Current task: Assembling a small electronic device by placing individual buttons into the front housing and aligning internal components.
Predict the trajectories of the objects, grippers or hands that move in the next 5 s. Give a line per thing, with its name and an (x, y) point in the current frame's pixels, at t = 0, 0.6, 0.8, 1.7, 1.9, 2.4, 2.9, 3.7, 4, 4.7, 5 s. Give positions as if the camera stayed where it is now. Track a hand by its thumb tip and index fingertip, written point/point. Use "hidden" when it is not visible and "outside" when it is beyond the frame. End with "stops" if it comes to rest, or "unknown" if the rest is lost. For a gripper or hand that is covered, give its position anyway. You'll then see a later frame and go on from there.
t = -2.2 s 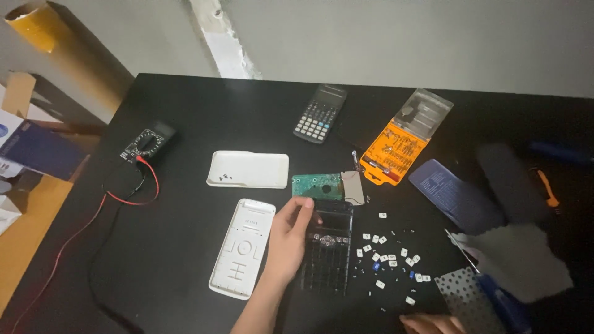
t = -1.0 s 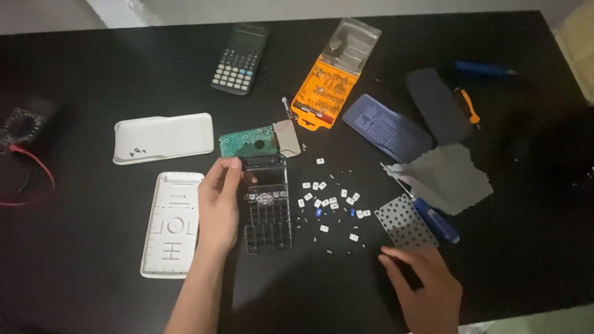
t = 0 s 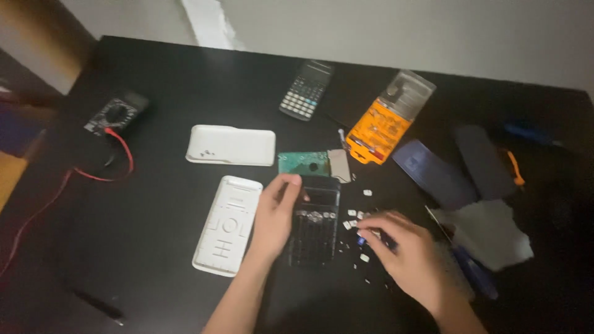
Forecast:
small silver calculator button: (358, 228) (336, 235) (339, 229) (308, 217) (302, 217) (300, 212) (299, 212) (301, 213) (301, 213) (302, 211) (303, 207)
right hand: (362, 237)/(358, 227) (339, 246)/(333, 235) (348, 232)/(340, 226) (315, 224)/(313, 218) (307, 222)/(304, 215) (328, 224)/(337, 203) (302, 219)/(324, 190) (450, 266)/(457, 259) (437, 284)/(440, 281) (426, 259)/(427, 258) (431, 260)/(432, 255)

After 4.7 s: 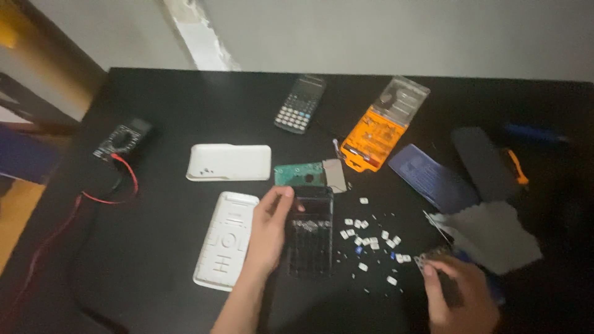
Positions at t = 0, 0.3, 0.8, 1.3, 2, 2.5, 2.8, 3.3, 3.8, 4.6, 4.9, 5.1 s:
small black calculator button: hidden hidden hidden hidden hidden hidden (394, 272) (361, 266) (303, 236) (292, 230) hidden hidden
left hand: (290, 190)/(297, 207) (296, 193)/(299, 200) (296, 196)/(300, 204) (292, 193)/(294, 200) (291, 193)/(292, 195) (290, 193)/(290, 193) (292, 193)/(292, 195) (291, 191)/(294, 190) (291, 193)/(297, 196) stops
right hand: (428, 265)/(430, 264) (433, 266)/(433, 261) (434, 266)/(434, 263) (437, 268)/(436, 265) (438, 267)/(434, 264) (419, 272)/(419, 268) (397, 278)/(394, 268) (365, 277)/(362, 268) (311, 238)/(303, 229) (294, 232)/(296, 228) (296, 231)/(300, 221) (302, 232)/(306, 223)

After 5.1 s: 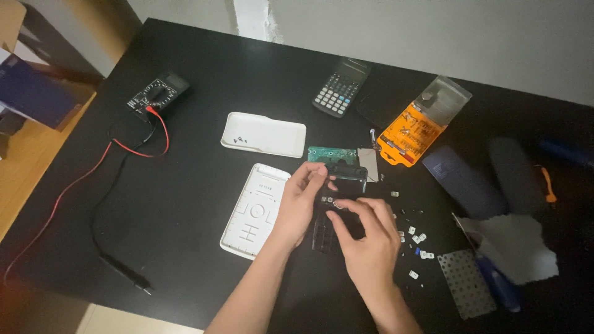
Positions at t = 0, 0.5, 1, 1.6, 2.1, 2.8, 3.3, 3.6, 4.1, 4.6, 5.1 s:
black calculator front housing: (339, 206) (340, 206) (339, 208) (340, 208) (358, 201) (391, 201) (387, 196) (387, 195) (387, 197) (387, 198) (392, 196)
small silver calculator button: (325, 199) (325, 199) (325, 199) (323, 201) (339, 193) (378, 185) (373, 184) (372, 184) (372, 185) (372, 188) (376, 185)
left hand: (324, 169)/(331, 175) (324, 168)/(331, 175) (325, 169)/(332, 176) (322, 172)/(327, 175) (343, 161)/(346, 167) (373, 191)/(376, 185) (370, 190)/(372, 184) (370, 190)/(371, 182) (371, 192)/(378, 185) (367, 195)/(370, 187) (372, 194)/(377, 185)
right hand: (333, 211)/(339, 202) (328, 205)/(347, 187) (364, 206)/(391, 186) (322, 209)/(333, 179) (337, 202)/(350, 174) (363, 195)/(375, 169) (373, 193)/(382, 166) (373, 193)/(383, 166) (371, 194)/(384, 167) (370, 199)/(387, 178) (377, 195)/(386, 164)

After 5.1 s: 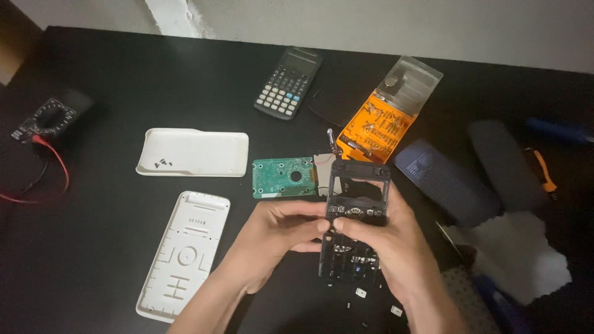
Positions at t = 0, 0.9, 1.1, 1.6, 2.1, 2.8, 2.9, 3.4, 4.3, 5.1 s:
black calculator front housing: (355, 221) (352, 220) (350, 224) (328, 233) (328, 234) (327, 231) (326, 232) (327, 227) stops
small silver calculator button: (334, 209) (331, 204) (329, 209) (307, 222) hidden hidden hidden (309, 215) hidden (311, 216)
small black calculator button: hidden hidden hidden hidden hidden hidden hidden (346, 196) (352, 211) (368, 226)
left hand: (327, 224)/(336, 208) (326, 219)/(330, 195) (324, 217)/(328, 193) (310, 202)/(313, 204) (310, 203)/(316, 204) (310, 201)/(314, 205) (310, 199)/(316, 207) (310, 195)/(316, 195) (308, 190)/(313, 190) (309, 195)/(316, 201)
right hand: (336, 222)/(345, 178) (373, 193)/(390, 170) (377, 191)/(383, 174) (353, 202)/(358, 183) (305, 239)/(304, 229) (312, 234)/(314, 232) (314, 234)/(313, 231) (355, 206)/(345, 208) (353, 219)/(345, 202) (366, 233)/(360, 221)

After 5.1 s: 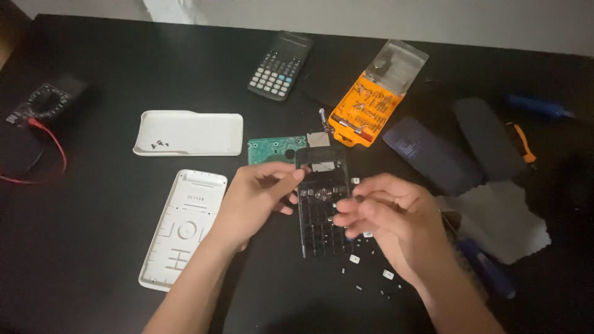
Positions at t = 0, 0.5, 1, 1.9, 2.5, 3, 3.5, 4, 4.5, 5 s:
small black calculator button: (359, 199) (364, 216) (356, 205) (321, 205) (322, 208) (331, 203) (310, 205) (352, 196) (327, 199) (308, 211)
left hand: (302, 172)/(309, 179) (306, 171)/(311, 180) (305, 173)/(310, 182) (303, 176)/(308, 183) (306, 178)/(311, 188) (305, 178)/(310, 185) (303, 178)/(309, 185) (305, 181)/(309, 187) stops
right hand: (358, 205)/(352, 196) (364, 219)/(355, 215) (357, 206)/(350, 203) (321, 214)/(327, 206) (321, 218)/(324, 208) (331, 212)/(333, 205) (312, 214)/(311, 202) (352, 202)/(348, 193) (335, 206)/(329, 196) (314, 213)/(309, 212)

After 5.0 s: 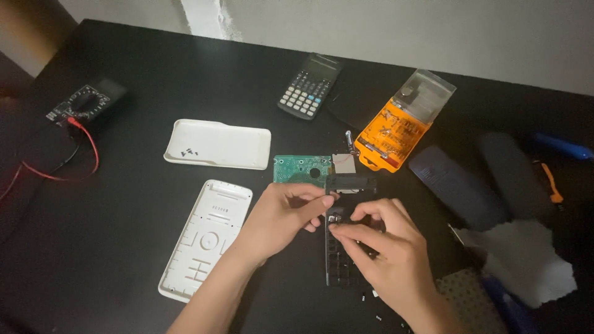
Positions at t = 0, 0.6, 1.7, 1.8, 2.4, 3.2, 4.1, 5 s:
black calculator front housing: (352, 229) (354, 234) (360, 228) (359, 227) (361, 227) (363, 227) (386, 226) (381, 230)
small silver calculator button: (331, 219) (332, 220) (338, 219) (338, 219) (339, 216) (341, 218) (360, 216) (356, 221)
small black calculator button: (331, 227) (343, 230) hidden hidden hidden hidden hidden hidden
left hand: (333, 199)/(336, 206) (333, 198)/(335, 212) (340, 198)/(347, 194) (339, 198)/(345, 198) (331, 223)/(343, 200) (338, 229)/(344, 202) (356, 225)/(356, 225) (351, 232)/(354, 231)
right hand: (336, 230)/(332, 228) (348, 231)/(342, 224) (350, 230)/(361, 194) (346, 230)/(360, 192) (343, 229)/(369, 192) (347, 232)/(368, 195) (364, 230)/(396, 205) (358, 235)/(356, 227)

